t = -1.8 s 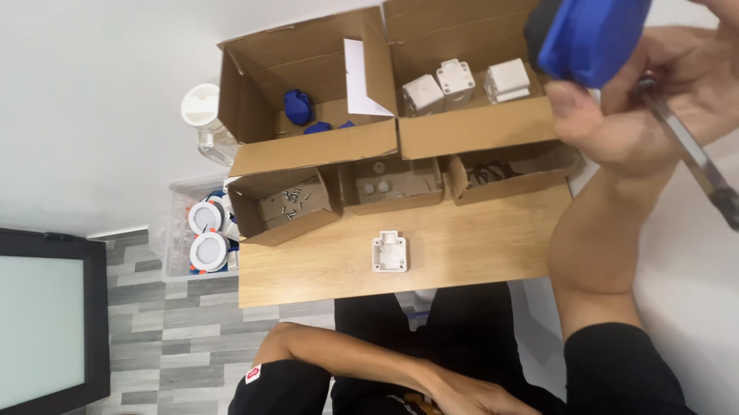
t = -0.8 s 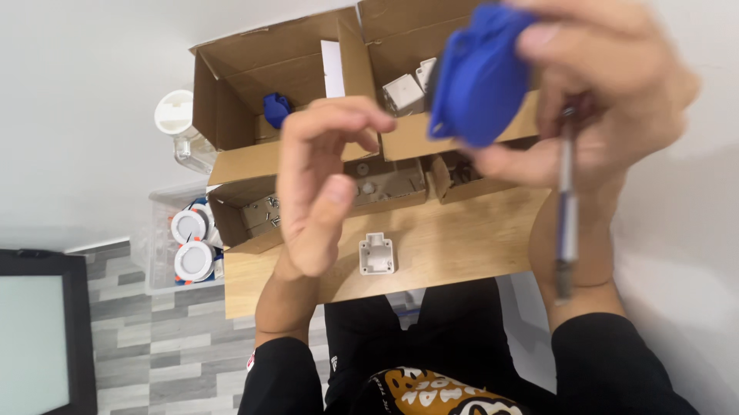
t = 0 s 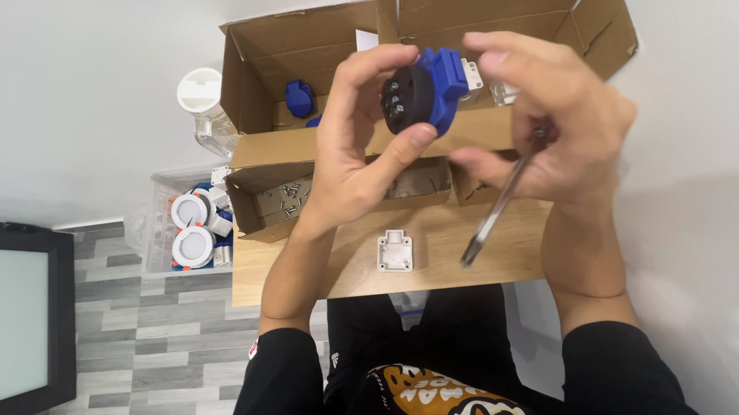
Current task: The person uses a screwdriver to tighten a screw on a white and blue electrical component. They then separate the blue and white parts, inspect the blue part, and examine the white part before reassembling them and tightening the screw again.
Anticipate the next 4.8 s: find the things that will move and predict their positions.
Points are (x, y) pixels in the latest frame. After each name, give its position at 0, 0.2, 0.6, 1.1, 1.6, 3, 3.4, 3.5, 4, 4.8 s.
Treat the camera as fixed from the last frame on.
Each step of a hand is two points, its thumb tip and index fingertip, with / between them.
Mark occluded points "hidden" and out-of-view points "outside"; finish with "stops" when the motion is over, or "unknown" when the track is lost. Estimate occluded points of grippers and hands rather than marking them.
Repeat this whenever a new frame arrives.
blue socket cover with black terminal block: (425, 92) (428, 94) (440, 114) (433, 113) (435, 118) (388, 133) (323, 144) (276, 132) (219, 126) (190, 95)
orange-handled screwdriver: (522, 165) (561, 151) (533, 169) (537, 178) (537, 177) (547, 190) (552, 191) (551, 192) (542, 198) (416, 242)
left hand: (423, 128)/(408, 59) (436, 126)/(415, 59) (443, 134)/(428, 88) (428, 147)/(419, 73) (436, 153)/(417, 85) (426, 152)/(389, 79) (366, 182)/(296, 96) (253, 164)/(270, 81) (188, 162)/(169, 66) (190, 94)/(214, 62)
right hand: (456, 150)/(493, 65) (498, 126)/(531, 33) (470, 120)/(469, 83) (474, 109)/(475, 94) (458, 141)/(478, 92) (480, 113)/(493, 124) (479, 120)/(496, 125) (477, 123)/(495, 128) (470, 136)/(481, 135) (405, 263)/(390, 248)

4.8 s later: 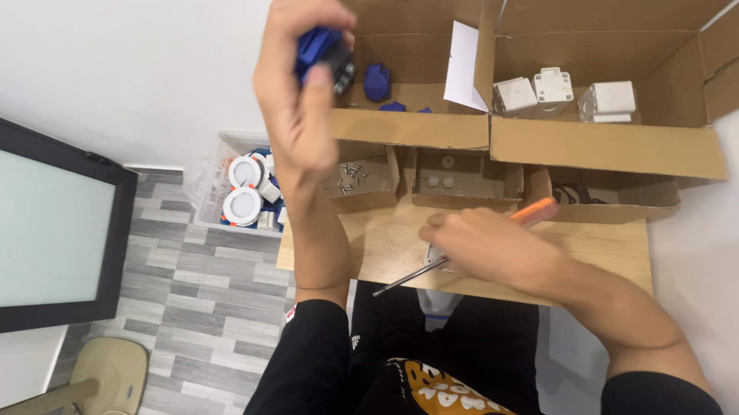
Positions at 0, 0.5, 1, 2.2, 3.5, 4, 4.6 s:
blue socket cover with black terminal block: (324, 60) (383, 60) hidden (417, 102) stops
white plastic socket housing: (438, 255) (435, 254) (432, 227) (528, 185) (518, 150) (517, 169) (503, 193)
orange-handled screwdriver: (468, 247) (465, 245) (485, 240) (606, 239) (613, 238) (614, 238) (609, 253)
left hand: (322, 59)/(347, 32) (404, 84)/(399, 39) (418, 75)/(408, 43) (491, 219)/(544, 119) (494, 205)/(516, 69) (516, 220)/(505, 129) (501, 238)/(525, 195)
right hand: (452, 265)/(439, 247) (436, 275)/(430, 238) (459, 264)/(433, 222) (501, 229)/(578, 150) (509, 191)/(575, 130) (525, 185)/(579, 137) (513, 220)/(555, 165)

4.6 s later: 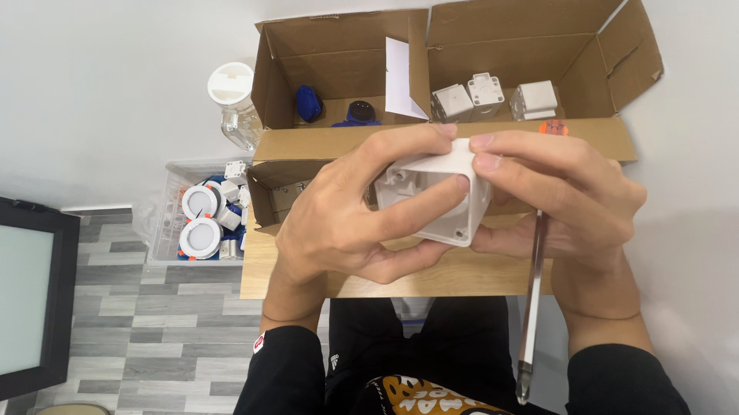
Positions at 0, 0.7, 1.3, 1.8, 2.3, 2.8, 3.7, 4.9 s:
white plastic socket housing: (436, 193) (437, 216) (442, 219) (444, 214) (445, 213) (464, 207) (478, 204) (489, 177)
orange-handled screwdriver: (539, 236) (538, 248) (547, 247) (548, 246) (550, 247) (580, 247) (589, 241) (568, 229)
left hand: (444, 235)/(458, 192) (435, 253)/(450, 200) (440, 246)/(459, 202) (445, 243)/(466, 200) (442, 247)/(468, 201) (443, 263)/(404, 246) (399, 242)/(392, 208) (462, 192)/(488, 150)
right hand: (454, 217)/(482, 161) (457, 225)/(471, 179) (459, 222)/(482, 184) (465, 217)/(487, 178) (471, 228)/(491, 176) (485, 231)/(523, 176) (492, 208)/(545, 171) (492, 176)/(459, 106)

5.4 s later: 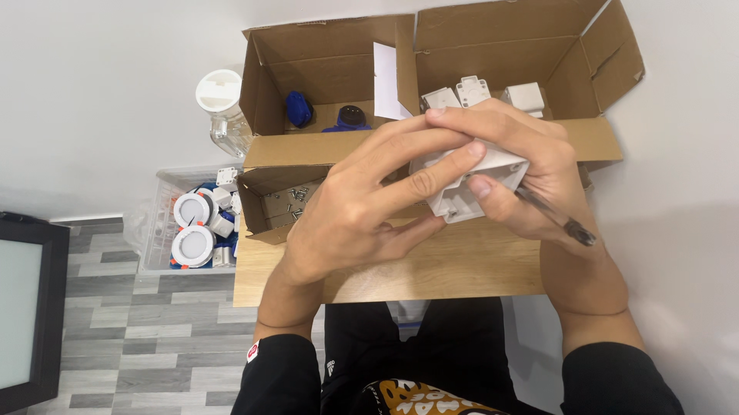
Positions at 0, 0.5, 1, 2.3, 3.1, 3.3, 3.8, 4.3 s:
left hand: (456, 190)/(473, 153) (453, 194)/(472, 154) (456, 192)/(471, 153) (444, 194)/(469, 155) (444, 196)/(467, 156) (443, 197)/(466, 155) (449, 197)/(470, 157) (450, 198)/(468, 155)

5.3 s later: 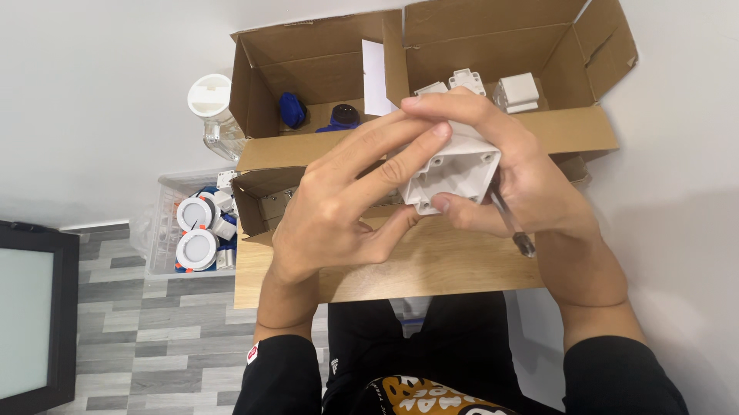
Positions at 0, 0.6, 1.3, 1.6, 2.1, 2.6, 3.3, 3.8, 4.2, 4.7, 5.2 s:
white plastic socket housing: (450, 172) (450, 171) (451, 172) (452, 170) (451, 171) (449, 166) (441, 154) (441, 162) stops
orange-handled screwdriver: (501, 207) (503, 204) (503, 201) (504, 199) (503, 197) (501, 191) (491, 181) (489, 185) (482, 181) stops
left hand: (427, 189)/(439, 138) (429, 188)/(441, 138) (429, 187)/(442, 138) (431, 186)/(445, 139) (426, 185)/(445, 141) (424, 182)/(444, 136) (416, 172)/(434, 123) (419, 182)/(436, 134) (411, 183)/(435, 134) stops
right hand: (432, 199)/(414, 102) (433, 197)/(413, 110) (433, 198)/(412, 114) (432, 197)/(413, 111) (432, 200)/(412, 112) (424, 199)/(413, 107) (419, 193)/(427, 89) (424, 202)/(411, 107) (422, 202)/(407, 107) (418, 201)/(405, 110) (415, 200)/(404, 106)

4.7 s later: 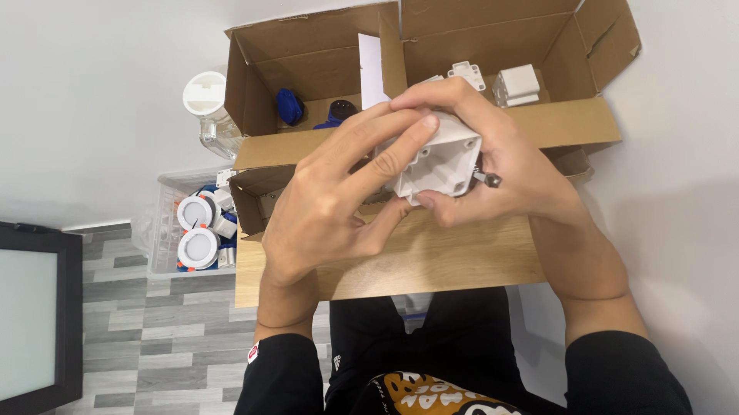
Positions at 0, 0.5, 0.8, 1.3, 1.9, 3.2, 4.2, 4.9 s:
white plastic socket housing: (434, 158) (434, 157) (433, 154) (431, 152) (417, 170) (423, 149) (425, 175) (425, 177)
orange-handled screwdriver: (478, 175) (479, 173) (478, 172) (475, 169) (616, 160) (503, 224) (517, 217) (516, 226)
left hand: (405, 180)/(429, 129) (410, 180)/(427, 127) (406, 177)/(426, 125) (399, 173)/(422, 120) (409, 200)/(399, 125) (419, 190)/(399, 124) (428, 207)/(408, 157) (428, 214)/(414, 166)
right hand: (415, 198)/(401, 105) (412, 198)/(399, 102) (410, 192)/(402, 99) (408, 186)/(407, 100) (519, 139)/(481, 90) (421, 190)/(431, 162) (455, 179)/(470, 158) (458, 175)/(475, 162)

